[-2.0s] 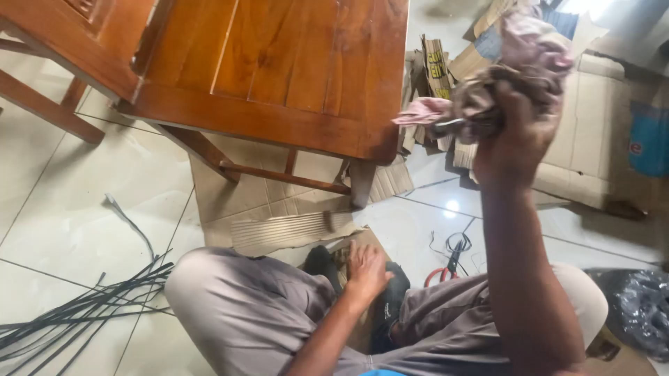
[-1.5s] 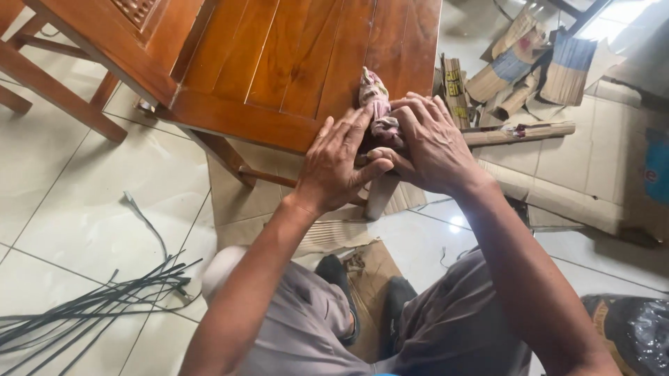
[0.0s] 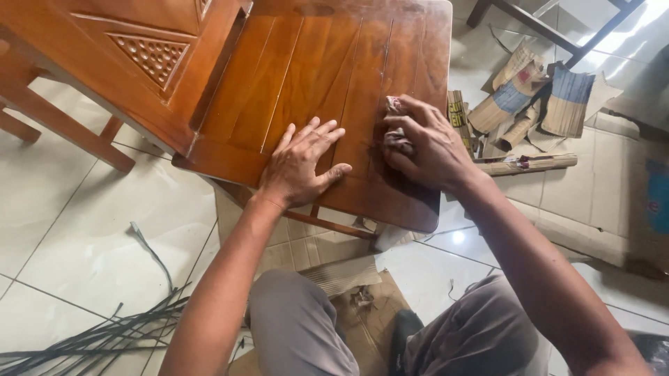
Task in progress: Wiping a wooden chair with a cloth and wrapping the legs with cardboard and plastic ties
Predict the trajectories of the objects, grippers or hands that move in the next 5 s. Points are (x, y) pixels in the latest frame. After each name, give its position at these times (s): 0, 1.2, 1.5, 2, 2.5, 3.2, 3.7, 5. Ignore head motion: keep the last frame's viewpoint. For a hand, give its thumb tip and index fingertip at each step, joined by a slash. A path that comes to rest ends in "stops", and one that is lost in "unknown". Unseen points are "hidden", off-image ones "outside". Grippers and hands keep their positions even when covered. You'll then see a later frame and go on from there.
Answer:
crumpled pink cloth: (399, 131) (402, 139) (362, 173) (369, 162) (397, 82) (383, 91) (419, 28) (401, 63)
left hand: (350, 166)/(345, 130) (348, 172)/(343, 137) (343, 179)/(341, 140) (344, 177)/(344, 137) (359, 110)/(358, 94) (358, 105)/(355, 83) (376, 81)/(357, 78) (375, 82)/(371, 59)
right hand: (387, 155)/(385, 118) (393, 153)/(392, 119) (347, 201)/(344, 153) (365, 187)/(356, 152) (386, 91)/(390, 69) (376, 107)/(374, 84) (411, 33)/(420, 22) (397, 63)/(396, 40)

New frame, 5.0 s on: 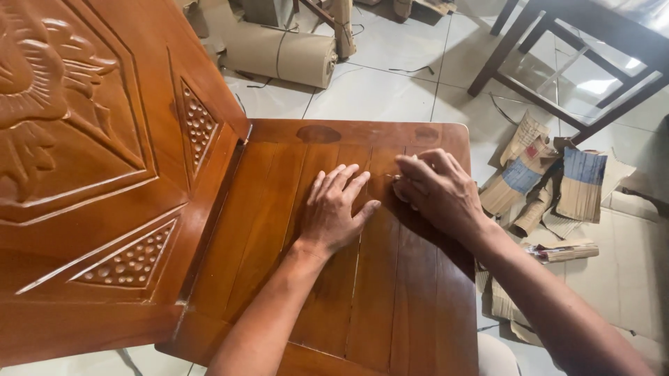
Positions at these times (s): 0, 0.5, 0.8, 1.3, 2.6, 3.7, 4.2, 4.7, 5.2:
crumpled pink cloth: (406, 184) (395, 129) (359, 156) (369, 158) (339, 146) (324, 122) (324, 120) (249, 128) (280, 247)
left hand: (377, 203)/(369, 174) (364, 187)/(341, 155) (353, 192)/(330, 159) (345, 181)/(314, 150) (321, 177)/(298, 151) (308, 178)/(290, 152) (261, 245)/(238, 206) (259, 248)/(239, 213) (227, 247)/(237, 233)
right hand: (400, 181)/(398, 160) (389, 130)/(391, 123) (347, 156)/(352, 139) (361, 174)/(363, 141) (340, 152)/(334, 142) (320, 126)/(320, 103) (321, 125)/(325, 104) (242, 130)/(249, 118) (272, 257)/(268, 241)

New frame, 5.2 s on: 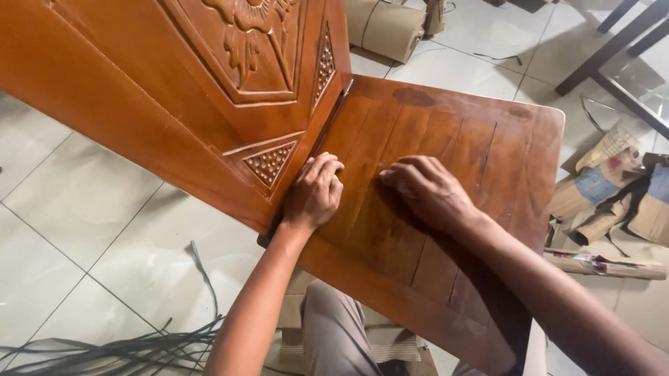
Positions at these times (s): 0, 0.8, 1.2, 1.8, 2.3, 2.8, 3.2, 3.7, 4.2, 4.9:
crumpled pink cloth: (392, 178) (444, 182) (426, 242) (413, 213) (389, 167) (347, 190) (296, 205) (319, 274) (420, 296) (464, 248)
left hand: (332, 176)/(342, 167) (340, 186)/(343, 170) (345, 189)/(342, 171) (359, 197)/(363, 174) (371, 295)/(349, 244) (316, 293)/(307, 259) (297, 279)/(285, 259) (315, 280)/(314, 252) (400, 288)/(393, 247) (406, 293)/(401, 250)
right hand: (382, 185)/(383, 171) (451, 187)/(452, 177) (429, 249)/(421, 220) (413, 211)/(405, 199) (391, 174)/(390, 152) (347, 189)/(342, 176) (295, 210)/(296, 194) (330, 290)/(321, 272) (418, 318)/(418, 275) (466, 260)/(473, 239)

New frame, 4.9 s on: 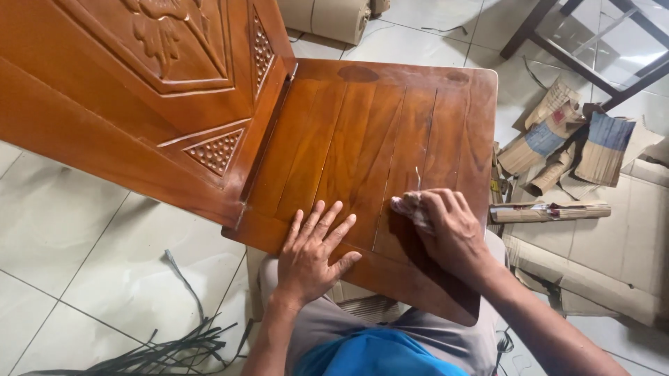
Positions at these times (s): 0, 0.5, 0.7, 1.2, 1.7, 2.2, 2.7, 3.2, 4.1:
crumpled pink cloth: (413, 209) (425, 206) (391, 259) (376, 232) (352, 216) (310, 230) (242, 208) (236, 246) (323, 215)
left hand: (361, 257)/(354, 218) (362, 256)/(354, 218) (362, 255)/(355, 218) (358, 254)/(354, 219) (348, 246)/(344, 223) (275, 252)/(269, 229) (251, 261)/(228, 239) (242, 265)/(228, 243) (301, 215)/(296, 194)
right hand: (416, 220)/(419, 200) (422, 218)/(428, 192) (393, 265)/(392, 246) (375, 240)/(372, 223) (356, 230)/(352, 211) (315, 242)/(308, 220) (249, 211)/(240, 192) (249, 252)/(226, 236) (326, 228)/(323, 208)

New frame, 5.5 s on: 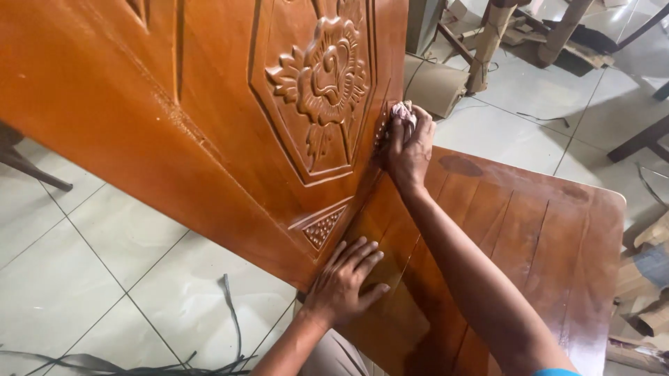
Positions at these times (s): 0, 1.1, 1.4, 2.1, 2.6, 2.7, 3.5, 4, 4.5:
crumpled pink cloth: (401, 118) (368, 142) (350, 125) (339, 197) (320, 235) (305, 236) (276, 271) (309, 252) (285, 234)
left hand: (388, 287)/(380, 252) (382, 291)/(373, 257) (379, 292)/(373, 260) (378, 300)/(371, 266) (374, 306)/(369, 279) (375, 305)/(370, 272) (359, 315)/(360, 310) (254, 304)/(255, 265) (294, 285)/(294, 273)
right hand: (398, 120)/(411, 107) (360, 156)/(375, 134) (339, 142)/(356, 114) (335, 212)/(345, 188) (316, 249)/(321, 227) (299, 247)/(305, 224) (270, 282)/(279, 257) (302, 259)/(315, 231) (273, 249)/(291, 214)

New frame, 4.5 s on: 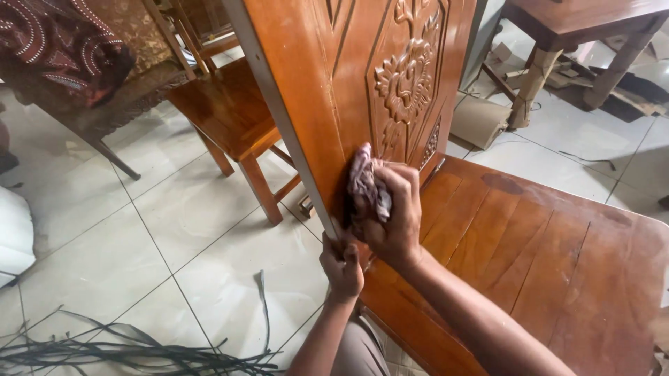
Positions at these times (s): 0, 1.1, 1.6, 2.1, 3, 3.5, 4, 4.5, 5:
crumpled pink cloth: (367, 185) (349, 71) outside outside (458, 146) (409, 255) (513, 233) (560, 170) (555, 228)
left hand: (353, 247)/(350, 242) (356, 250)/(350, 245) (352, 250)/(338, 238) (365, 248)/(338, 237) (380, 227)/(355, 221) (383, 221)/(357, 210) (497, 252)/(494, 220) (510, 243)/(499, 207) (508, 246)/(499, 209)
right hand: (354, 197)/(375, 167) (331, 75)/(353, 46) outside outside (455, 152)/(460, 146) (416, 263)/(421, 250) (525, 242)/(526, 231) (563, 168)/(573, 177) (570, 238)/(579, 238)

